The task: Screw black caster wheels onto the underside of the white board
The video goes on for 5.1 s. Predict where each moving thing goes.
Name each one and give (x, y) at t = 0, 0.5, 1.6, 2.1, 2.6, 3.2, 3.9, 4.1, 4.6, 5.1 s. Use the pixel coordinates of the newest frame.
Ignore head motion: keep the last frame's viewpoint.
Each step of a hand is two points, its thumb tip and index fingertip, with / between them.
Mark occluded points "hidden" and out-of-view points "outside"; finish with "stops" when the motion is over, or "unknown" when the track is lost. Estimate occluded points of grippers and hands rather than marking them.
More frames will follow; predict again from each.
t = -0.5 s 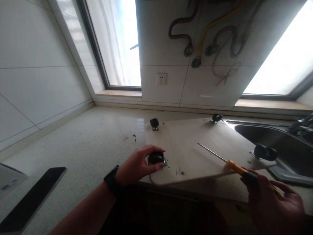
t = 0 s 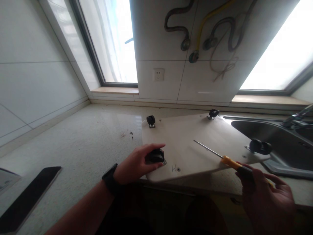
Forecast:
yellow and black screwdriver: (232, 163) hidden (171, 150) (171, 151) (172, 149) (174, 150) (173, 150) stops
left hand: (163, 165)/(166, 146) (159, 165)/(160, 143) (154, 156)/(142, 141) (157, 160)/(160, 151) (157, 159)/(160, 154) (157, 159)/(161, 156) (157, 156)/(161, 154) (157, 156)/(161, 155) (158, 159)/(162, 154) (158, 160)/(162, 154)

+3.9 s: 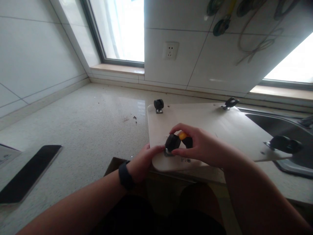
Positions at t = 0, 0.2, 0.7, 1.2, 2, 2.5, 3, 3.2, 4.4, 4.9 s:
yellow and black screwdriver: (186, 140) (186, 140) (186, 139) (184, 139) (184, 138) (184, 138) (184, 139) (183, 139) (193, 137) (258, 150)
left hand: (167, 145)/(169, 143) (167, 145)/(170, 144) (168, 148)/(170, 143) (169, 149)/(171, 143) (168, 149)/(171, 143) (168, 149)/(172, 145) (168, 149)/(171, 144) (168, 149)/(171, 143) (168, 149)/(172, 143) (146, 131)/(158, 136)
right hand: (172, 153)/(171, 136) (172, 152)/(171, 136) (175, 152)/(170, 135) (175, 151)/(166, 135) (174, 151)/(166, 136) (174, 151)/(167, 136) (175, 151)/(167, 136) (174, 151)/(167, 135) (176, 147)/(175, 123) (277, 118)/(270, 119)

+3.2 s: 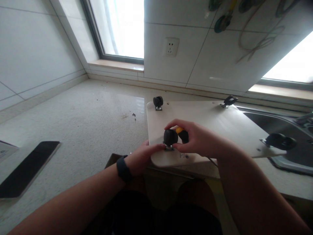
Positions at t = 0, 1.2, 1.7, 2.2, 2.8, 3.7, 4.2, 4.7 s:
yellow and black screwdriver: (182, 135) (192, 134) (255, 146) (251, 144) (236, 146) (232, 155) (230, 160) (245, 173)
small dark screw: hidden hidden hidden hidden hidden (135, 124) (135, 124) (142, 133)
left hand: (167, 145)/(170, 140) (167, 145)/(171, 140) (145, 127)/(157, 133) (121, 113)/(124, 115) (135, 121)/(136, 120) (134, 122)/(134, 123) (136, 124)/(136, 125) (158, 153)/(156, 156)
right hand: (173, 147)/(166, 132) (175, 143)/(174, 120) (274, 115)/(268, 115) (276, 141)/(270, 139) (263, 144)/(257, 143) (264, 152)/(261, 151) (263, 157)/(257, 156) (300, 180)/(295, 174)

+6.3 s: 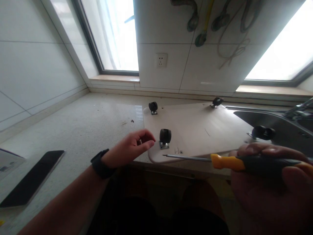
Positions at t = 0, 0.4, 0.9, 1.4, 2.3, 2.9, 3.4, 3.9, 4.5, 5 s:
yellow and black screwdriver: (228, 163) (216, 146) (203, 127) (201, 126) hidden hidden (198, 128) (181, 121) stops
small dark screw: (164, 155) (165, 150) (166, 143) (166, 142) hidden hidden (165, 143) (162, 141) (164, 147) (165, 151)
left hand: (155, 143)/(155, 144) (153, 161)/(153, 140) (157, 165)/(158, 144) (159, 163)/(159, 145) (160, 164)/(159, 145) (160, 163)/(159, 145) (159, 163)/(159, 145) (159, 161)/(153, 140) (156, 158)/(143, 126) (155, 142)/(146, 126)

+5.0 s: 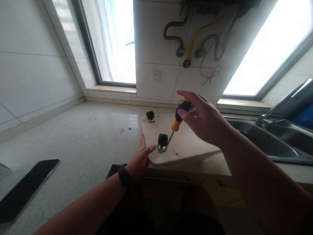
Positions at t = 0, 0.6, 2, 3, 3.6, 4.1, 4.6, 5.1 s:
left hand: (155, 145)/(145, 132) (162, 146)/(145, 133) (162, 147)/(147, 133) unknown
right hand: (178, 112)/(176, 94) (180, 115)/(174, 92) (179, 115)/(171, 93) (174, 115)/(182, 108) (173, 118)/(181, 109) (179, 114)/(171, 95) (177, 115)/(175, 103) unknown

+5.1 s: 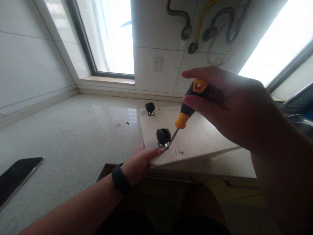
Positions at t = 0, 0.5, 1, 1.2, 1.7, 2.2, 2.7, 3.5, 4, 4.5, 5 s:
left hand: (164, 148)/(162, 135) (161, 142)/(162, 139) stops

